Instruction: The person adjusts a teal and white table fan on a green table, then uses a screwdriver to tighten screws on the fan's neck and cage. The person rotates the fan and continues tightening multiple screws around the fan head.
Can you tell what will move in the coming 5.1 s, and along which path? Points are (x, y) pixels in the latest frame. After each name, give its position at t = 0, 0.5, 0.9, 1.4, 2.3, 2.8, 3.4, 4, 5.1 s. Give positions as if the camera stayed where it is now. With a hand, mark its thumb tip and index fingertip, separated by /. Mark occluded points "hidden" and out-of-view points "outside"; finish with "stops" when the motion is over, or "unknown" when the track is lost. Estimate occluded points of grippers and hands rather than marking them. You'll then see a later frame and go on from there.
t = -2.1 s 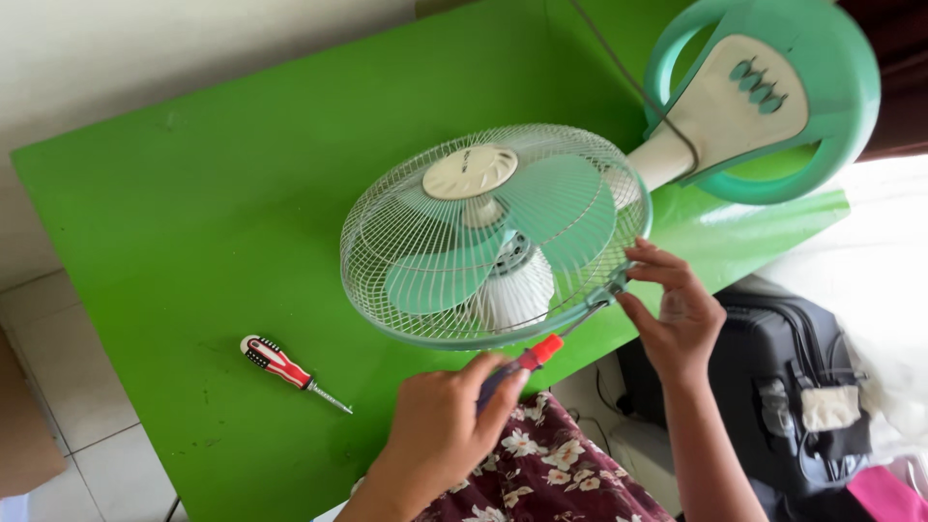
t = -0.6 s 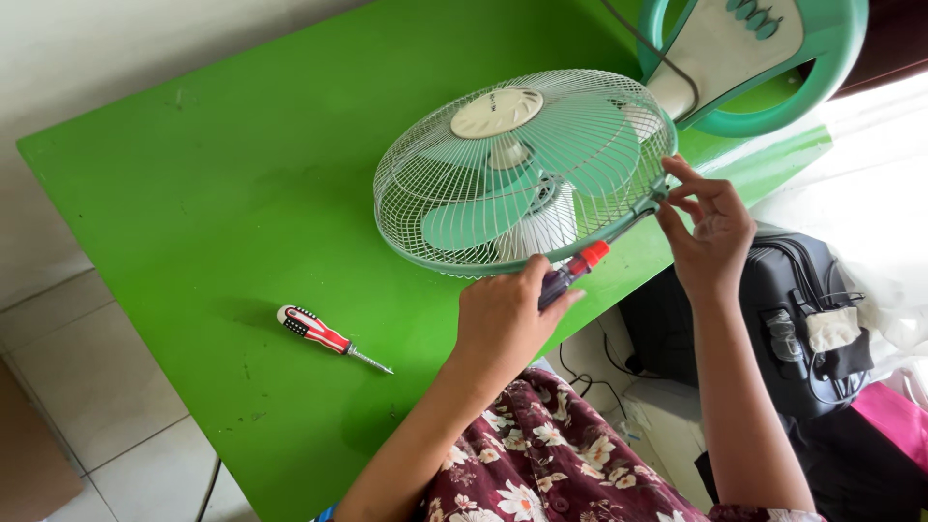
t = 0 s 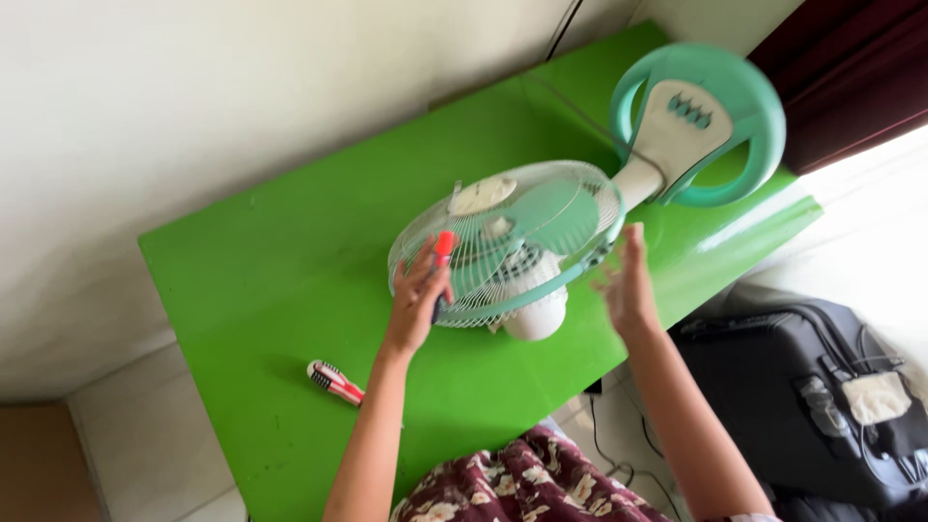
teal and white table fan: (568, 220) (571, 228) (552, 217) (547, 219) (582, 186) (563, 202) (567, 197) (585, 186) (561, 192)
screwdriver with dark handle and red collar: (444, 254) (438, 275) (470, 325) (519, 352) (611, 252) (643, 305) (644, 293) (615, 295) (632, 266)
left hand: (446, 270)/(454, 259) (443, 288)/(452, 265) (476, 338)/(471, 314) (525, 361)/(527, 371) (637, 273)/(631, 239) (615, 228)/(616, 217) (606, 210)/(605, 205) (610, 200)/(607, 203) (597, 210)/(592, 203)
right hand: (637, 232)/(632, 222) (579, 236)/(599, 218) (578, 240)/(585, 206) (577, 231)/(567, 197) (638, 304)/(623, 288) (652, 340)/(648, 336) (653, 328)/(654, 300) (633, 335)/(625, 307) (635, 306)/(648, 272)

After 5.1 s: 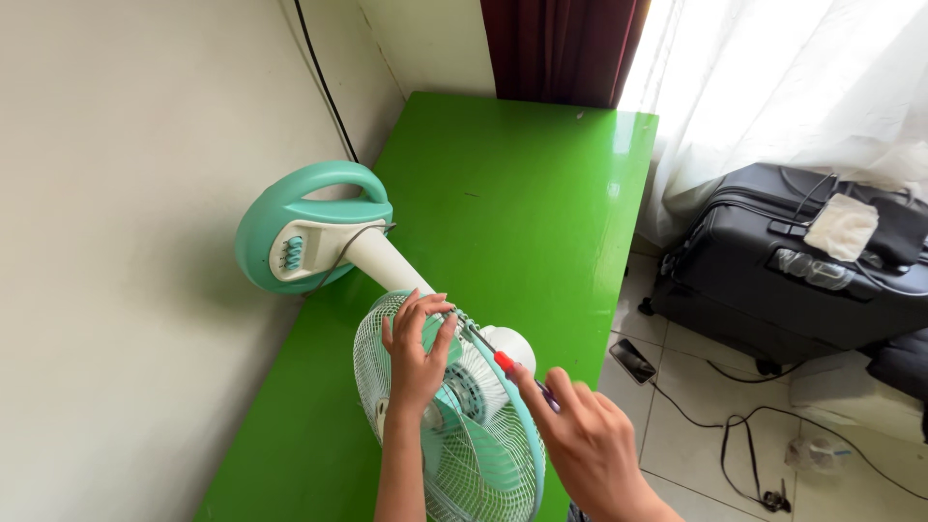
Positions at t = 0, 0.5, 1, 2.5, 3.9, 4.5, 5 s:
teal and white table fan: (416, 326) (406, 337) (407, 341) (401, 341) (396, 319) (394, 321) (392, 329)
right hand: (539, 401)/(526, 360) (544, 388)/(555, 381) (552, 389)/(536, 361) (544, 386)/(558, 382) (541, 381)/(535, 389) (529, 363)/(524, 367) (507, 376)/(517, 364)

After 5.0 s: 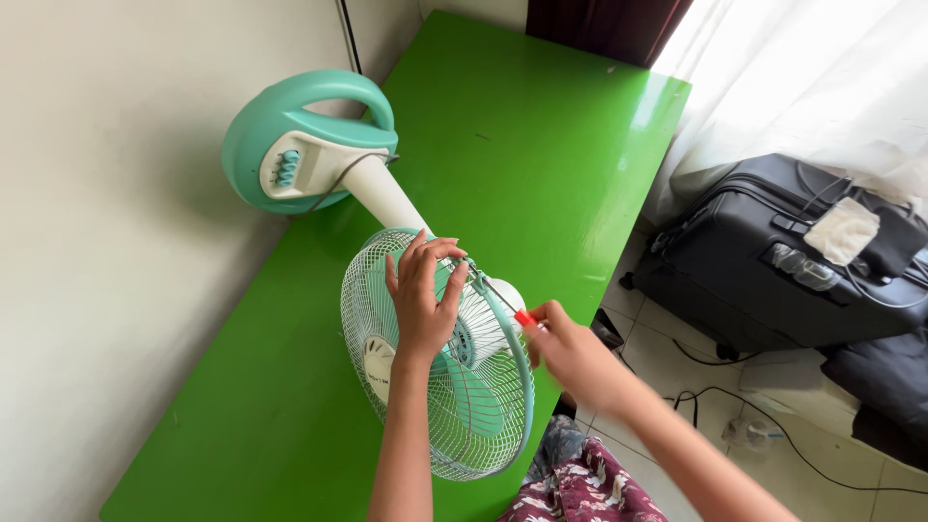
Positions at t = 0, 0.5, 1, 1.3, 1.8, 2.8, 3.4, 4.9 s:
teal and white table fan: (406, 273) (406, 283) (407, 290) (406, 289) (403, 286) (401, 289) (411, 283) (412, 293)
screwdriver with dark handle and red collar: (528, 322) (535, 331) (534, 323) (540, 339) (529, 340) (539, 338) (547, 350) (542, 355)
left hand: (465, 267)/(460, 258) (470, 273)/(466, 264) (470, 273)/(464, 266) (473, 276)/(468, 270) (472, 276)/(466, 271) (469, 280)/(464, 272) (477, 284)/(471, 281) (474, 288)/(468, 280)
right hand: (523, 339)/(532, 328) (528, 339)/(534, 325) (539, 348)/(548, 338) (541, 339)/(527, 345) (530, 347)/(531, 345) (545, 344)/(550, 336) (547, 337)/(535, 367) (552, 345)/(523, 357)

